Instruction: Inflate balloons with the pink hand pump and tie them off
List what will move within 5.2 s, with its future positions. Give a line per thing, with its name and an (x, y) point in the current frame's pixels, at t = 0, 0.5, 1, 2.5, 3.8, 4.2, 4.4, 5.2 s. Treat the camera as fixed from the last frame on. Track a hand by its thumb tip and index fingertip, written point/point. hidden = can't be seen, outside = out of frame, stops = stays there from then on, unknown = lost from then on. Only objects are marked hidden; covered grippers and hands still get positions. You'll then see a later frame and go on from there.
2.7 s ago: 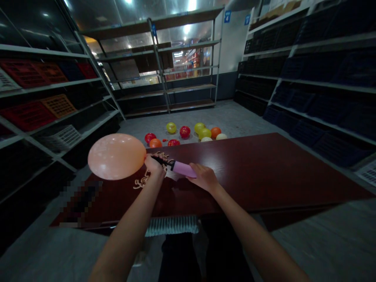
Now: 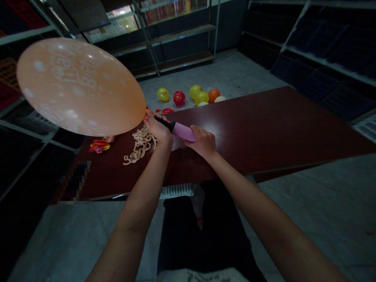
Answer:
peach printed balloon: (81, 86) (53, 123) outside (30, 137) hidden (44, 120) (76, 87) (16, 98)
pink hand pump: (182, 131) (174, 140) (178, 135) (178, 138) (175, 140) (180, 133) (182, 131) (174, 138)
left hand: (147, 111)/(153, 117) (122, 128)/(123, 132) (97, 119)/(100, 124) (108, 125)/(107, 130) unknown
right hand: (187, 139)/(190, 128) (180, 146)/(185, 137) (183, 142)/(188, 134) (183, 144)/(187, 137) (180, 147)/(183, 138) (183, 139)/(190, 134) (183, 137)/(191, 132) (179, 144)/(185, 137)

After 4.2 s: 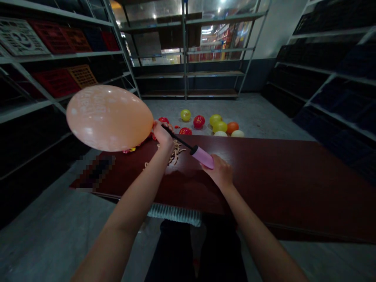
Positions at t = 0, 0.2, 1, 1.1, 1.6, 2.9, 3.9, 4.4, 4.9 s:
peach printed balloon: (109, 118) (140, 101) (103, 100) (81, 98) (129, 96) (100, 103) (125, 130) (57, 110) (145, 116)
pink hand pump: (201, 156) (204, 154) (195, 159) (195, 160) (201, 155) (198, 157) (194, 161) (191, 181) (186, 179)
left hand: (158, 118)/(162, 125) (174, 120)/(178, 128) (145, 123)/(146, 129) (142, 121)/(141, 127) (169, 119)/(171, 124) (152, 120)/(152, 125) (166, 139)/(164, 142) (134, 127)/(131, 131) (168, 131)/(166, 138)
right hand: (203, 163)/(210, 160) (204, 161)/(212, 158) (198, 167)/(205, 162) (198, 166)/(205, 161) (202, 162)/(210, 159) (201, 164)/(207, 160) (197, 170)/(203, 163) (192, 186)/(192, 187) (190, 172)/(179, 183)

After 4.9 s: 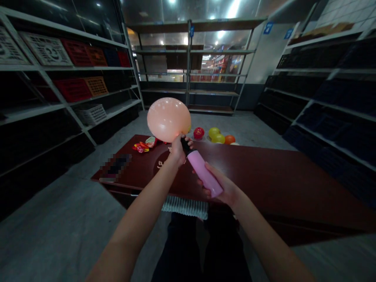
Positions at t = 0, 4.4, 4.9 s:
peach printed balloon: (169, 119) (145, 131) (153, 122)
pink hand pump: (200, 168) (195, 158) (202, 165)
left hand: (185, 132)/(184, 137) (178, 141)/(177, 143) (176, 139)/(176, 142)
right hand: (204, 163)/(194, 172) (193, 165)/(194, 152) (201, 168)/(197, 157)

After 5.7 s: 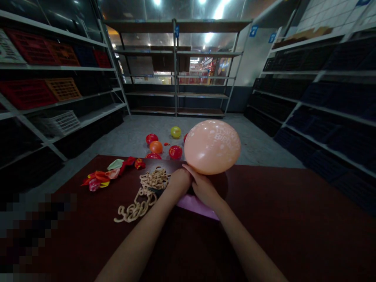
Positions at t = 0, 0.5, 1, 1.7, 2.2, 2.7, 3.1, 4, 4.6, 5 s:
peach printed balloon: (212, 146) (210, 145) (203, 146) (203, 146) (211, 146) (212, 146) (214, 145) (211, 144) (179, 145) (200, 140)
short beige string: hidden hidden hidden hidden hidden (178, 160) (204, 161) (210, 164) (206, 155) (203, 149)
left hand: (188, 177)/(190, 176) (188, 175)/(190, 175) (194, 176)/(192, 182) (179, 164)/(179, 168) (159, 168)/(157, 169) (180, 156)/(181, 157) (206, 159)/(207, 159) (212, 163)/(216, 162) (202, 163)/(211, 156) (199, 152)/(204, 150)
right hand: (193, 182)/(183, 165) (195, 174)/(192, 169) (197, 174)/(192, 176) (198, 174)/(193, 175) (200, 172)/(194, 171) (201, 170)/(195, 169) (202, 168)/(198, 169) (210, 162)/(208, 164) (199, 145)/(202, 156) (206, 141)/(196, 145)

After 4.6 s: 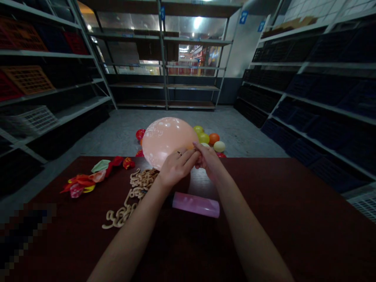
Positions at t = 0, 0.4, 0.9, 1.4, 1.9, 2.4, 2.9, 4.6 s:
peach printed balloon: (169, 142) (192, 136) (186, 137) (197, 119) (192, 134) (177, 137) (191, 131) (185, 136)
short beige string: (198, 151) (195, 145) (185, 144) (183, 162) (201, 159) (204, 156) (197, 149) (186, 160)
left hand: (194, 159)/(204, 152) (191, 149)/(196, 146) (185, 139)/(184, 141) (187, 140)/(186, 139) (192, 146)/(193, 146) (202, 160)/(207, 162) (196, 152)/(198, 147) (200, 152)/(198, 154)
right hand: (191, 141)/(194, 152) (197, 137)/(188, 141) (189, 145)/(189, 156) (177, 155)/(184, 154) (199, 139)/(200, 151) (203, 140)/(206, 149) (197, 143)/(199, 153) unknown

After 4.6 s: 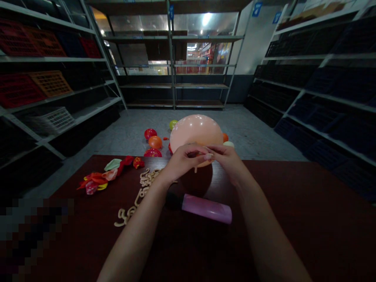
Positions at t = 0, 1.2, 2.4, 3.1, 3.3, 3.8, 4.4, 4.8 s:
peach printed balloon: (196, 137) (193, 140) (197, 139) (197, 132) (197, 136) (208, 139) (196, 127) (203, 123)
short beige string: (197, 162) (180, 142) (193, 139) (198, 143) (198, 146) (197, 147) (200, 138) (196, 138)
left hand: (212, 154)/(210, 156) (195, 134)/(186, 138) (200, 137)/(195, 137) (199, 144)/(199, 145) (196, 144)/(196, 147) (197, 145)/(197, 150) (204, 147)/(206, 145) (196, 138)/(195, 141)

